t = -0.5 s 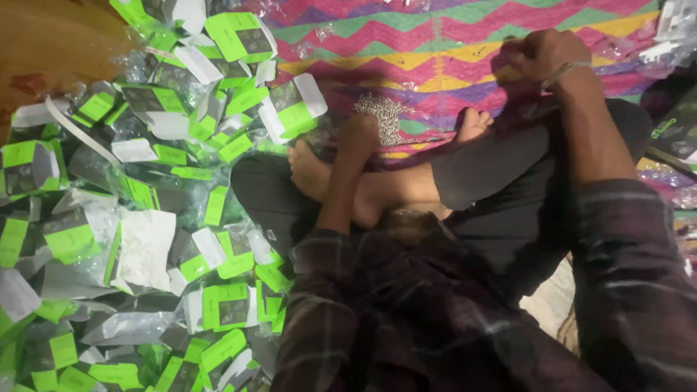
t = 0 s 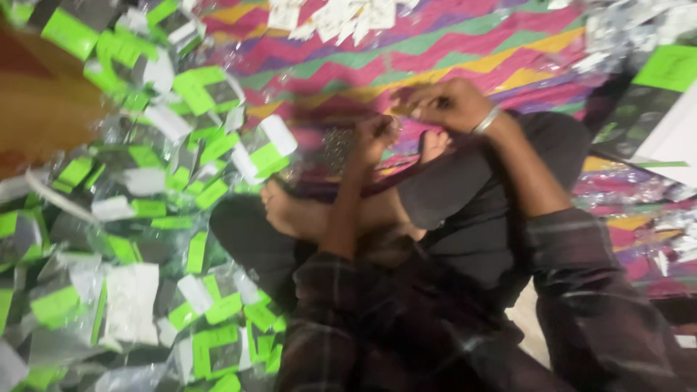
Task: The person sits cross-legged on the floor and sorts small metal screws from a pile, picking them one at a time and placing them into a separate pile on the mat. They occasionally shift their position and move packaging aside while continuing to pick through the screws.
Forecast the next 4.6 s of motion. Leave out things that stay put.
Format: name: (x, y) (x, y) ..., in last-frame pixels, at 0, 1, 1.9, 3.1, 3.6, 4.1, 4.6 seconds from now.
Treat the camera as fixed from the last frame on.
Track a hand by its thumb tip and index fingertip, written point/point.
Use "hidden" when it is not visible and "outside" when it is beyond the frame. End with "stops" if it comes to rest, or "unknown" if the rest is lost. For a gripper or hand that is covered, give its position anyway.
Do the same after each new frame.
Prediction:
small bunch of metal screws: (390, 126) (431, 86) (445, 85) (431, 87) (432, 80) (444, 83) (447, 80)
left hand: (398, 122)/(401, 125) (435, 66)/(447, 69) (453, 73)/(446, 83) (431, 73)/(439, 67) (438, 62)/(444, 65) (453, 72)/(451, 73) (456, 71)/(450, 78)
right hand: (415, 111)/(406, 98) (435, 74)/(432, 62) (447, 70)/(446, 58) (427, 73)/(431, 68) (429, 57)/(425, 48) (447, 72)/(446, 56) (450, 73)/(450, 54)

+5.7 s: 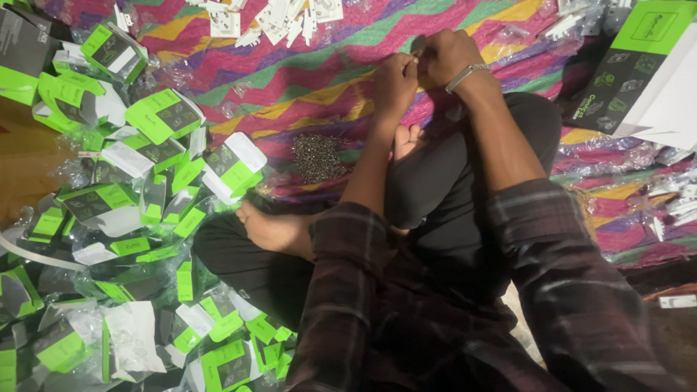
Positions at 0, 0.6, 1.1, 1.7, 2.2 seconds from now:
left hand: (420, 47)/(419, 49) (412, 37)/(417, 62) (390, 49)/(387, 69) (212, 247)/(209, 232) (240, 250)/(242, 244)
right hand: (408, 53)/(409, 42) (405, 38)/(400, 30) (407, 69)/(415, 49) (413, 49)/(418, 39) outside

